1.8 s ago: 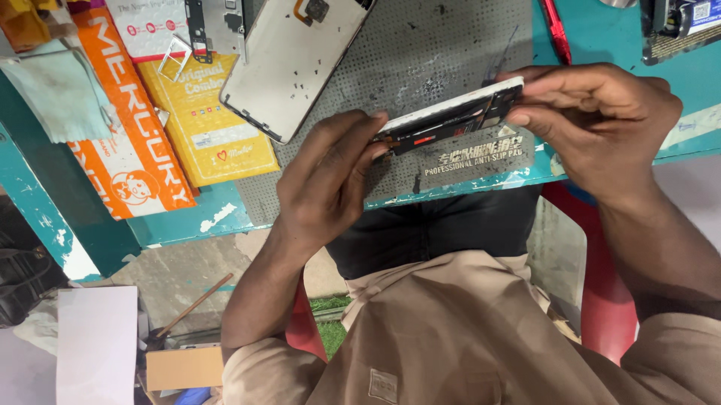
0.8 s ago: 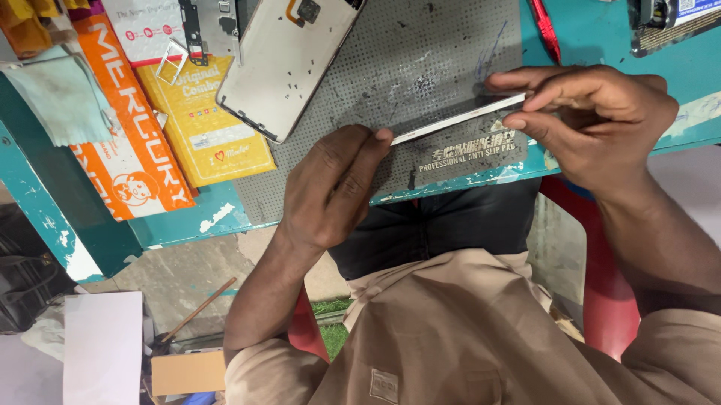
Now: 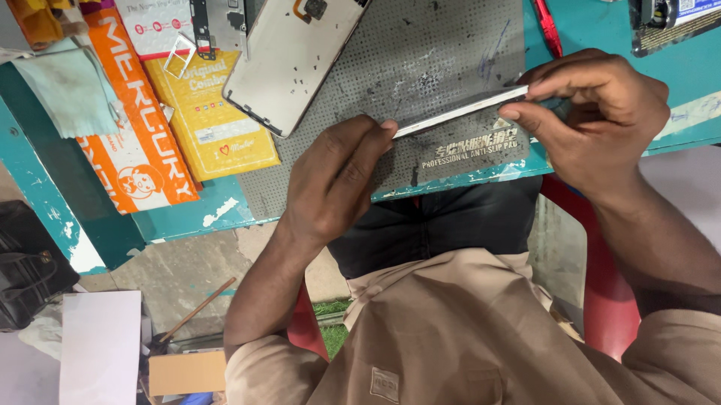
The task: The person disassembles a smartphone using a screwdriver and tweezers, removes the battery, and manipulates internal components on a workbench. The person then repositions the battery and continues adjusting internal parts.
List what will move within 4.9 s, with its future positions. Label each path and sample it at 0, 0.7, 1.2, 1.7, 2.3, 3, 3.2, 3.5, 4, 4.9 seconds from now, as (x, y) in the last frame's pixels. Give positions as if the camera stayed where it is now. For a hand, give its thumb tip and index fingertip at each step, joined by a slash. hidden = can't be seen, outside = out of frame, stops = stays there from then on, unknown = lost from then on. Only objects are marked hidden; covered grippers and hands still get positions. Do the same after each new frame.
opened smartphone body with battery: (457, 114) (446, 114) (442, 114) (442, 113) (440, 113) (439, 113) (436, 112) (438, 113) (445, 115) (444, 115)
left hand: (382, 146)/(387, 122) (368, 137)/(375, 112) (382, 139)/(377, 107) (380, 137)/(377, 107) (378, 138)/(377, 107) (377, 138)/(375, 107) (378, 136)/(374, 102) (380, 136)/(375, 100) (382, 142)/(381, 110) (383, 140)/(380, 109)
right hand: (507, 106)/(541, 86) (497, 110)/(530, 88) (507, 104)/(528, 80) (511, 98)/(529, 78) (507, 93)/(527, 78) (508, 107)/(529, 86) (507, 104)/(527, 82) stops

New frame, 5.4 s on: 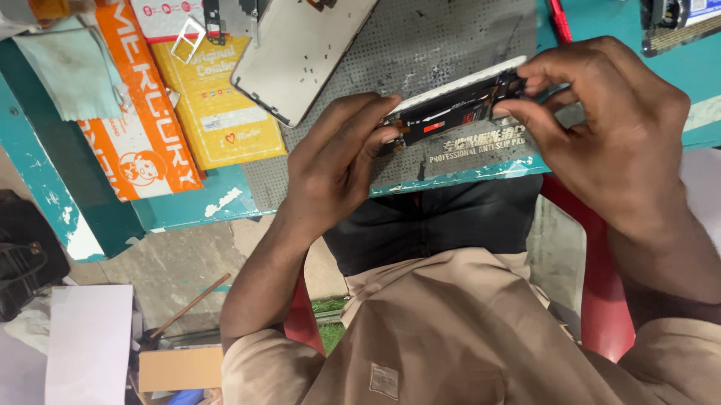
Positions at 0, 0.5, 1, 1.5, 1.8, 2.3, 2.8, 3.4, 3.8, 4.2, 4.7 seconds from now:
opened smartphone body with battery: (451, 107) (437, 111) (458, 106) (445, 127) stops
black plastic speaker module: (508, 90) (495, 77) (496, 74) (512, 76) (510, 55) (508, 40) (518, 41) (527, 53) (536, 68) (517, 86) (539, 52)
left hand: (392, 130)/(392, 95) (394, 131)/(387, 97) (460, 131)/(462, 68) (464, 86)/(493, 55) (437, 57)/(483, 16) (423, 59)/(452, 17) (443, 52)/(468, 12) (473, 51)/(484, 23) (482, 63)/(495, 30) (475, 76)/(492, 44) (485, 62)/(498, 31)
right hand: (498, 104)/(534, 71) (484, 120)/(499, 43) (505, 118)/(514, 57) (515, 86)/(539, 71) (530, 66)/(548, 56) (543, 53)/(551, 48) (550, 52)/(563, 46) (558, 63)/(573, 59) (563, 68)/(569, 69) (558, 82)/(556, 70) (589, 50)/(584, 18)

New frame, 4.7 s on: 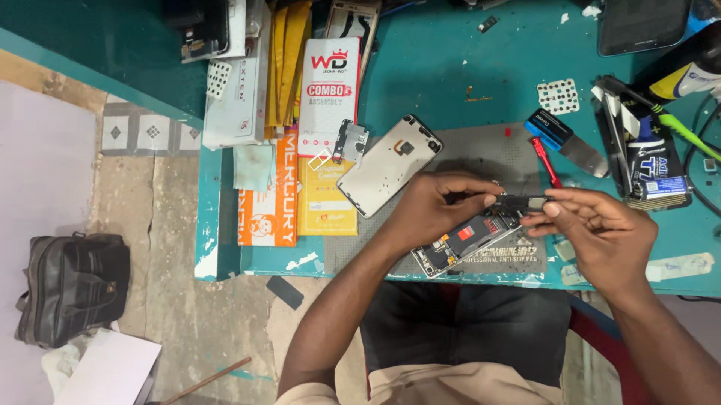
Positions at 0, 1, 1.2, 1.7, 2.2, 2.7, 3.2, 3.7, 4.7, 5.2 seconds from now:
black plastic speaker module: (523, 204) (528, 228) (528, 226) (543, 207) (538, 199) (530, 189) (500, 238) (463, 225) (350, 188) (349, 188)
left hand: (491, 202)/(498, 189) (493, 231)/(506, 221) (494, 228)/(506, 217) (435, 172)/(442, 163) (388, 177)/(394, 167) (375, 174)/(384, 161) (473, 255)/(482, 228) (434, 244)/(433, 221) (350, 206)/(341, 183) (450, 272)/(437, 217)
right hand: (553, 208)/(549, 192) (559, 221)/(553, 210) (560, 216)/(554, 207) (567, 202)/(562, 199) (564, 195)/(562, 191) (554, 197)/(555, 189) (518, 238)/(524, 230) (519, 237)/(520, 229) (523, 215)/(524, 208) (515, 208)/(520, 196)

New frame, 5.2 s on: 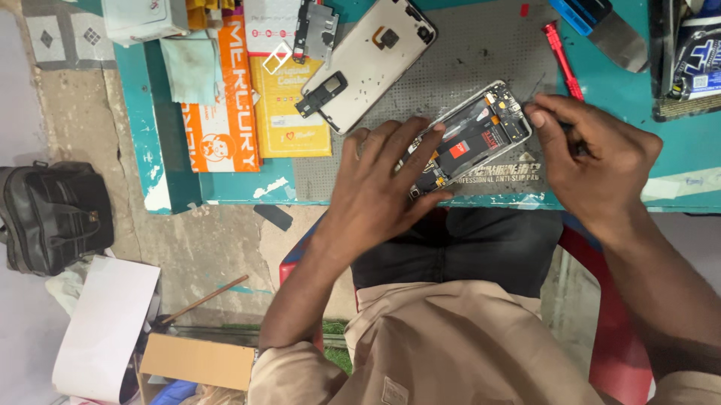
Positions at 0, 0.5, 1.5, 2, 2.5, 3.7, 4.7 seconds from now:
opened smartphone body with battery: (462, 138) (461, 132) (452, 116) (448, 117) (448, 118) (449, 119) (454, 118)
left hand: (446, 196)/(432, 128) (447, 185)/(430, 98) (433, 170)/(440, 121) (433, 169)/(438, 121) (432, 172)/(438, 122) (433, 173)/(438, 123) (432, 173)/(434, 115)
right hand: (534, 112)/(543, 95) (545, 111)/(547, 98) (517, 118)/(520, 107) (511, 121)/(511, 112) (495, 136)/(508, 110) (502, 149)/(501, 128) (509, 140)/(514, 123)

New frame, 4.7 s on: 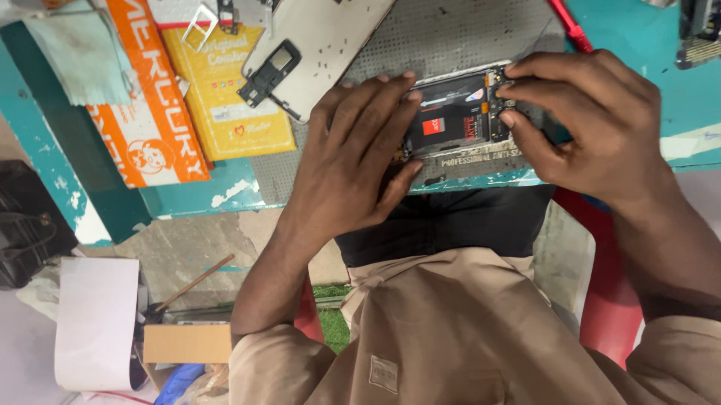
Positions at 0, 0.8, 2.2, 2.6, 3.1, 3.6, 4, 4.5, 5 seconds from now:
left hand: (416, 163)/(411, 96) (338, 152)/(354, 104) (412, 165)/(400, 114) (420, 165)/(401, 111) stops
right hand: (506, 111)/(513, 92) (501, 143)/(518, 79) (561, 87)/(565, 59) (555, 90)/(537, 72) (534, 96)/(514, 86) (529, 106)/(521, 84) (517, 105)/(519, 87) outside (700, 16)/outside

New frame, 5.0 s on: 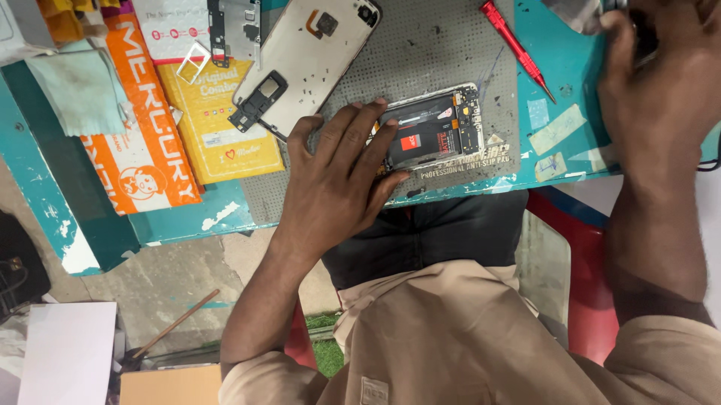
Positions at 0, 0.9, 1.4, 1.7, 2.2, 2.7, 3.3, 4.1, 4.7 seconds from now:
opened smartphone body with battery: (413, 132) (413, 135) (414, 134) (415, 133) (415, 133) (415, 133) (412, 133) (413, 132) (440, 136)
flat metal scalpel: hidden (617, 102) (600, 113) (593, 108) (590, 115) (583, 93) (585, 107) (583, 104) (598, 105)
left hand: (407, 176)/(388, 126) (406, 177)/(388, 127) (407, 176)/(389, 127) (408, 176)/(390, 127) (408, 176)/(390, 127) (409, 175)/(389, 125) (408, 174)/(389, 124) (410, 173)/(392, 121) (454, 104)/(452, 94)
right hand: (631, 39)/(635, 25) (607, 116)/(608, 102) (579, 113)/(597, 101) (566, 107)/(579, 102) (562, 112)/(580, 107) (561, 94)/(586, 80) (573, 106)/(594, 94) (576, 102)/(599, 92) (580, 98)/(600, 97)

